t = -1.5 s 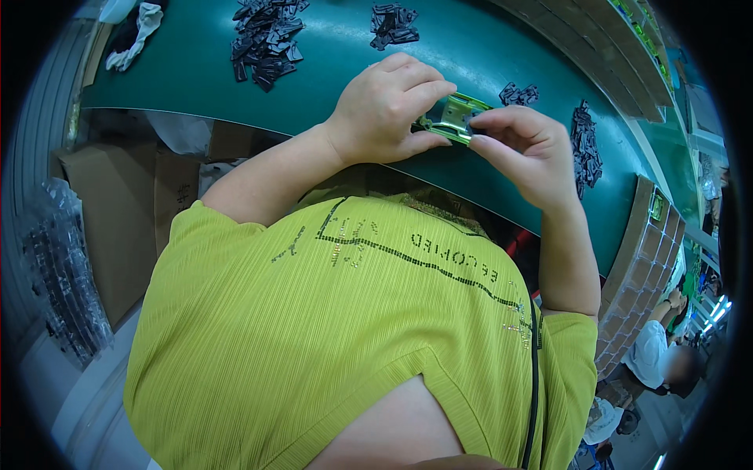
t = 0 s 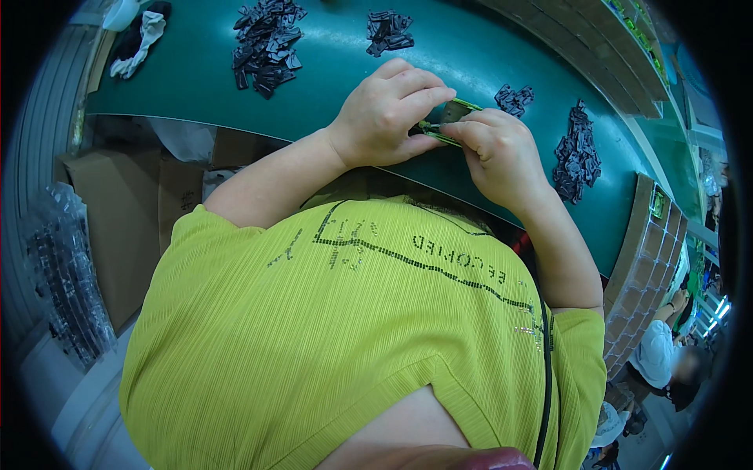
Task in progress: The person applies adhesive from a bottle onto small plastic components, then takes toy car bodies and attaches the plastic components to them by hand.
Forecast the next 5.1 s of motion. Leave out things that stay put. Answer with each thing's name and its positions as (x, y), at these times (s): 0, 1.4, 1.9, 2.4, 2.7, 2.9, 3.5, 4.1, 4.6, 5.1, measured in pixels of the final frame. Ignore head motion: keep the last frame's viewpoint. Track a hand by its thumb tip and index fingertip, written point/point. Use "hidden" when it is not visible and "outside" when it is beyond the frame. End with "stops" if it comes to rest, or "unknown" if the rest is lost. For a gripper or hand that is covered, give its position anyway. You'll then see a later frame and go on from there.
lime green toy car body: (449, 121) (456, 95) (483, 115) (487, 150) (496, 178) (500, 179) (506, 186) (487, 92) (484, 92) (501, 89)
left hand: (434, 133)/(454, 95) (445, 113)/(444, 102) (485, 83)/(469, 105) (486, 87)/(493, 84) (482, 91)/(508, 107) (484, 87)/(510, 103) (501, 103)/(517, 117) (455, 56)/(451, 52) (451, 44)/(438, 47) (456, 38)/(453, 42)
right hand: (466, 140)/(451, 130) (479, 122)/(474, 73) (514, 117)/(515, 80) (504, 125)/(512, 116) (515, 130)/(519, 119) (514, 138)/(517, 114) (509, 136)/(516, 126) (539, 126)/(545, 118) (469, 136)/(480, 127) (472, 142)/(486, 128)

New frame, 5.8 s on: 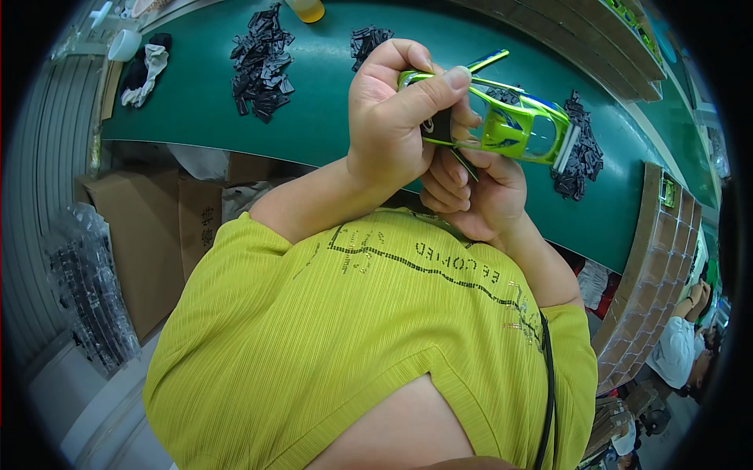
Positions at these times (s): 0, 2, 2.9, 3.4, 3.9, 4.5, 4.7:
lime green toy car body: (492, 120) (453, 52) outside hidden hidden hidden hidden
lime green toy car body: hidden outside outside outside (443, 90) (437, 131) (444, 130)
small black plastic part: hidden hidden hidden hidden hidden (529, 134) (494, 125)
left hand: (453, 77)/(426, 64) outside/(389, 4) (460, 45)/(448, 47) (447, 35)/(424, 13) (431, 136)/(424, 61) (410, 121)/(417, 101) (417, 114)/(422, 101)
right hand: (475, 133)/(466, 179) (487, 74)/(493, 37) outside unknown

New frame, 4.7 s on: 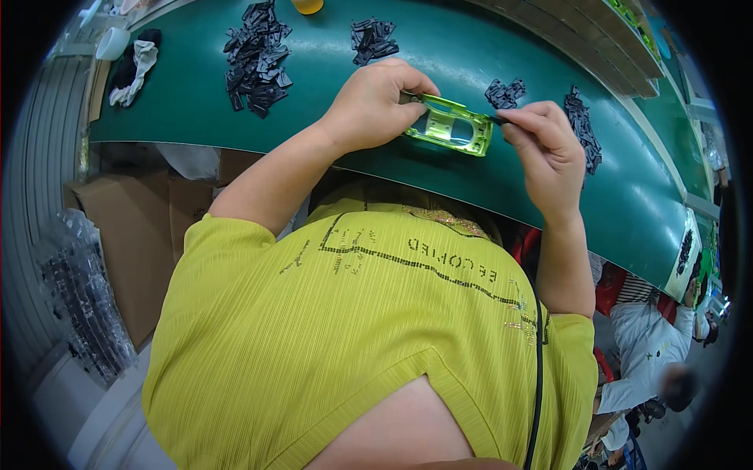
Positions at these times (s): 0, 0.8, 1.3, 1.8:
small black plastic part: (499, 120) (441, 109) hidden hidden
right hand: (507, 127)/(506, 113) (456, 112)/(457, 108) (454, 113)/(457, 104) (465, 116)/(471, 116)

